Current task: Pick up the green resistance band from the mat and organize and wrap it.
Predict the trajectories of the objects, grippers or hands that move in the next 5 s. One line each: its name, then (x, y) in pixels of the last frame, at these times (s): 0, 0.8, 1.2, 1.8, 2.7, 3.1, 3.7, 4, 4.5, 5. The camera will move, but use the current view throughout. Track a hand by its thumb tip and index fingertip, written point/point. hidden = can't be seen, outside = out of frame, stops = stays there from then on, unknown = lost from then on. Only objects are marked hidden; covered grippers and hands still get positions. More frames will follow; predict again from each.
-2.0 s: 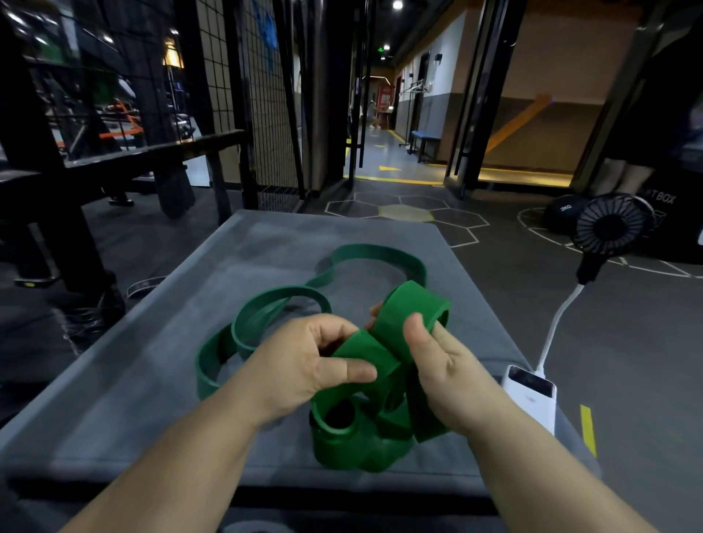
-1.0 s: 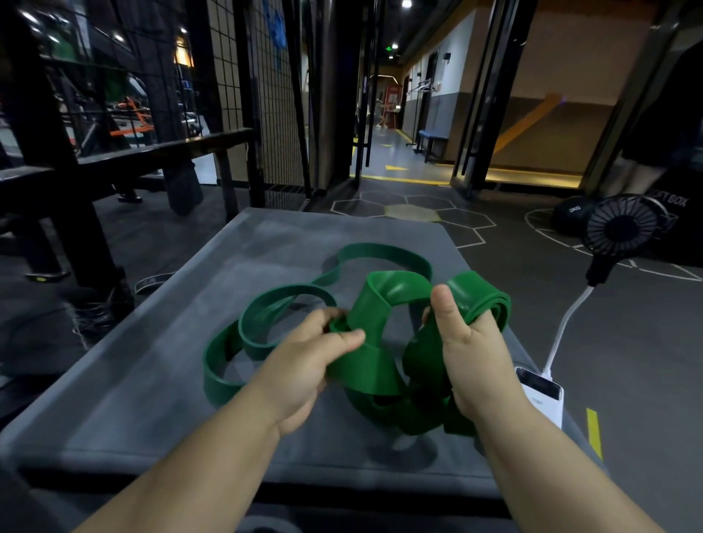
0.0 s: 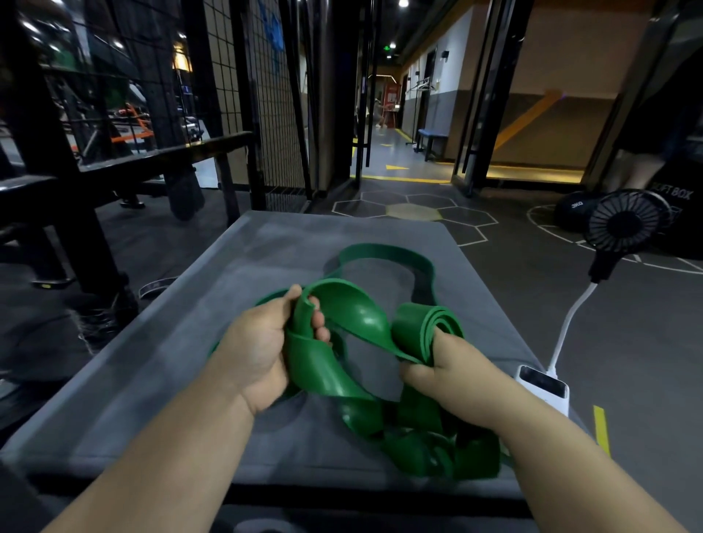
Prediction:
wide bright green resistance band: (395, 379) (383, 403) (397, 405) (390, 396) (427, 408) (409, 383) (404, 396) (399, 409) (391, 389) (397, 386)
left hand: (302, 288)/(319, 305) (341, 300)/(344, 323) (351, 323)/(367, 319) (339, 312)/(342, 339) (413, 384)/(405, 335) (379, 354)/(372, 335) (386, 380)/(375, 325) (380, 361)/(389, 328) (375, 325)/(366, 301) (389, 342)/(383, 307)
right hand: (397, 365)/(400, 353) (426, 444)/(372, 436) (435, 425)/(381, 416) (437, 411)/(389, 407) (448, 342)/(407, 349) (459, 334)/(409, 347) (435, 369)/(404, 347) (416, 381)/(371, 353) (382, 356)/(386, 328) (409, 339)/(396, 310)

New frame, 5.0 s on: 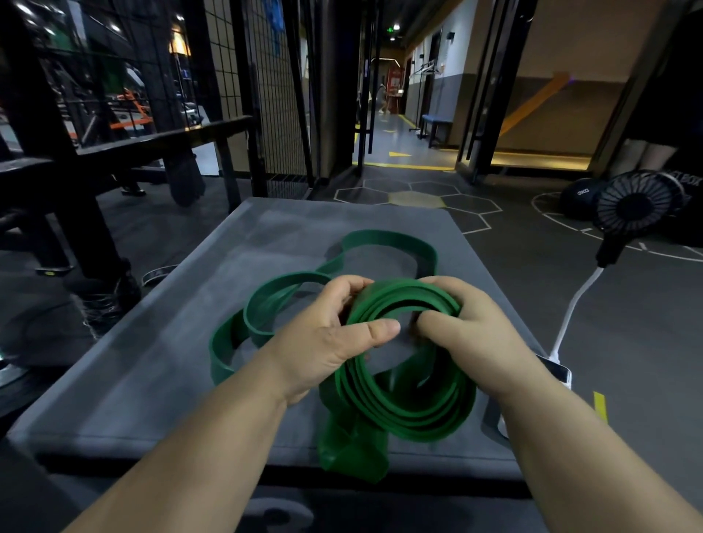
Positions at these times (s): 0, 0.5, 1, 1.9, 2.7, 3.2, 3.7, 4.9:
wide bright green resistance band: (400, 368) (412, 366) (478, 298) (486, 288) (485, 312) (430, 335) (383, 376) (389, 367)
left hand: (392, 325)/(385, 290) (392, 301)/(396, 287) (383, 337)/(374, 338) (333, 313)/(333, 283) (312, 327)/(321, 324) (300, 297)/(291, 286) (361, 308)/(359, 289) (378, 357)/(370, 304)
right hand: (412, 322)/(399, 293) (409, 308)/(405, 285) (510, 263)/(511, 257) (531, 264)/(524, 261) (544, 282)/(539, 269) (468, 321)/(470, 274) (405, 352)/(387, 303) (377, 371)/(379, 300)

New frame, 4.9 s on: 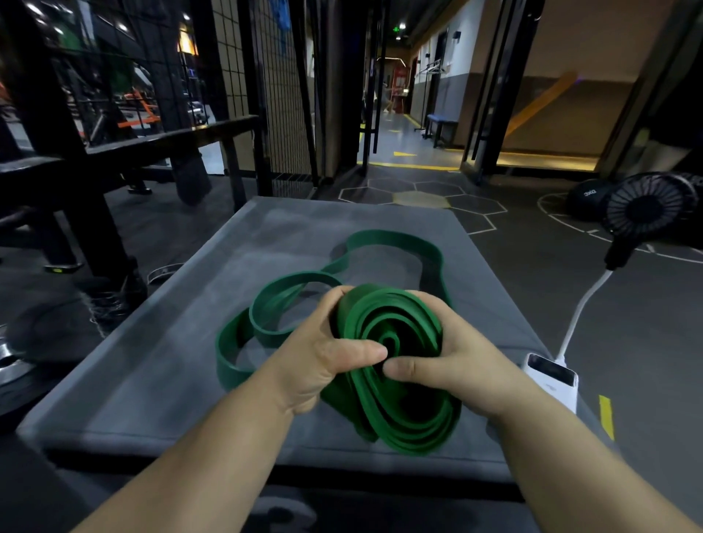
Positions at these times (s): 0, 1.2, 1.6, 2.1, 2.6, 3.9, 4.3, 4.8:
wide bright green resistance band: (395, 368) (403, 361) (402, 364) (403, 361) (409, 366) (362, 314) (346, 334) (340, 336)
left hand: (385, 358)/(377, 304) (388, 380)/(382, 335) (403, 389)/(388, 323) (409, 366)/(397, 316) (390, 357)/(369, 276) (337, 318)/(341, 300) (322, 323)/(324, 302) (324, 340)/(319, 310)
right hand: (384, 372)/(386, 301) (417, 348)/(401, 309) (409, 343)/(394, 304) (417, 335)/(401, 299) (404, 343)/(404, 304) (400, 332)/(395, 297) (362, 360)/(366, 308) (375, 364)/(352, 303)

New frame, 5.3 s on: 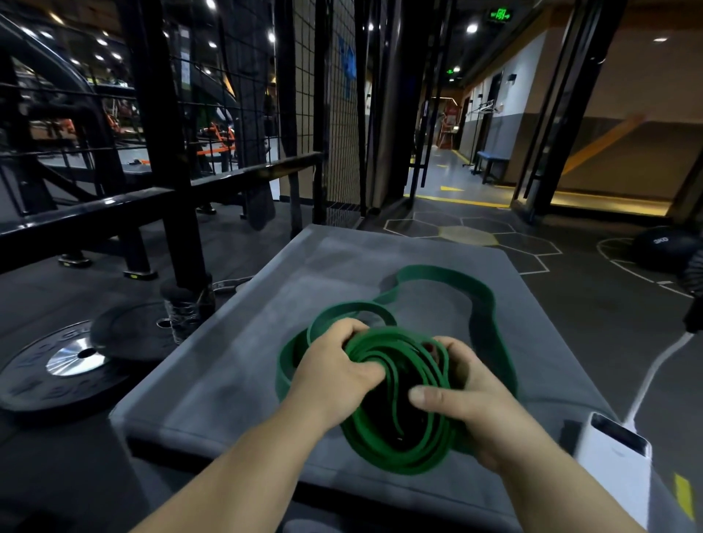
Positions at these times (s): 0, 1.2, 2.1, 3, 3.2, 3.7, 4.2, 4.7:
wide bright green resistance band: (400, 398) (416, 411) (432, 426) (402, 412) (376, 391) (145, 333) hidden hidden
left hand: (376, 369)/(377, 345) (390, 385)/(393, 359) (417, 424)/(422, 374) (393, 389)/(393, 350) (375, 361)/(365, 336) (187, 328)/(176, 277) outside outside
right hand: (417, 406)/(414, 354) (437, 401)/(405, 360) (439, 387)/(422, 358) (392, 418)/(393, 359) (375, 380)/(369, 338) (191, 318)/(207, 269) outside outside

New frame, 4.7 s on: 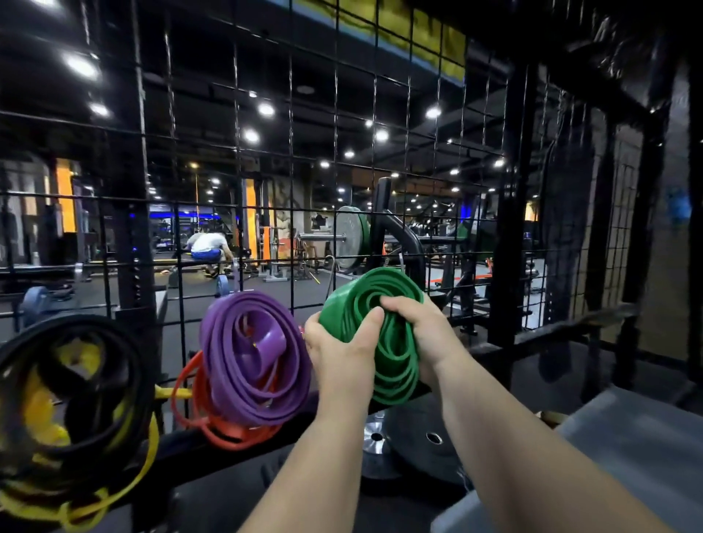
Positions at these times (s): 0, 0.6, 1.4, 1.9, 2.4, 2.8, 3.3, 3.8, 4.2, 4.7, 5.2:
wide bright green resistance band: (373, 333) (359, 319) (363, 339) (355, 339) (353, 340) (350, 342) (350, 342) hidden hidden hidden hidden
left hand: (383, 309)/(331, 308) (351, 306)/(307, 308) (326, 334)/(293, 338) (338, 341)/(296, 338) (351, 353)/(305, 358) (350, 384)/(327, 392) (506, 461)/(492, 474) outside outside outside outside
right hand: (379, 305)/(378, 294) (358, 302)/(355, 297) (392, 305)/(370, 316) (385, 325)/(365, 330) (384, 340)/(382, 335) (395, 359)/(384, 358) (571, 470)/(547, 478) outside outside outside outside

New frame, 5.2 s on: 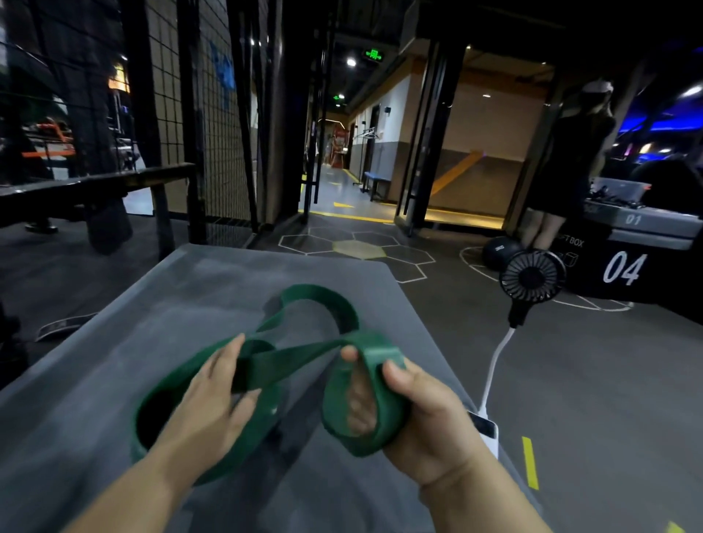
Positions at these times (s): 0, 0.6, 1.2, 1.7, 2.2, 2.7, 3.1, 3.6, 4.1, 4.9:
dark green resistance band: (291, 368) (263, 414) (249, 472) (260, 456) (299, 449) (276, 454) (232, 522) (219, 531) outside hidden
left hand: (257, 385)/(244, 333) (298, 405)/(296, 396) (310, 417)/(298, 389) (325, 459)/(301, 409) (312, 445)/(322, 412) (294, 409)/(290, 360) (286, 452)/(280, 454) (316, 482)/(294, 451) (289, 432)/(301, 420) (304, 410)/(314, 439)
right hand: (387, 384)/(336, 362) (411, 370)/(383, 298) (342, 421)/(328, 358) (350, 377)/(337, 372) (378, 360)/(368, 360) (335, 450)/(327, 442) (343, 408)/(315, 431) (344, 408)/(270, 466) outside (378, 433)/(354, 419)

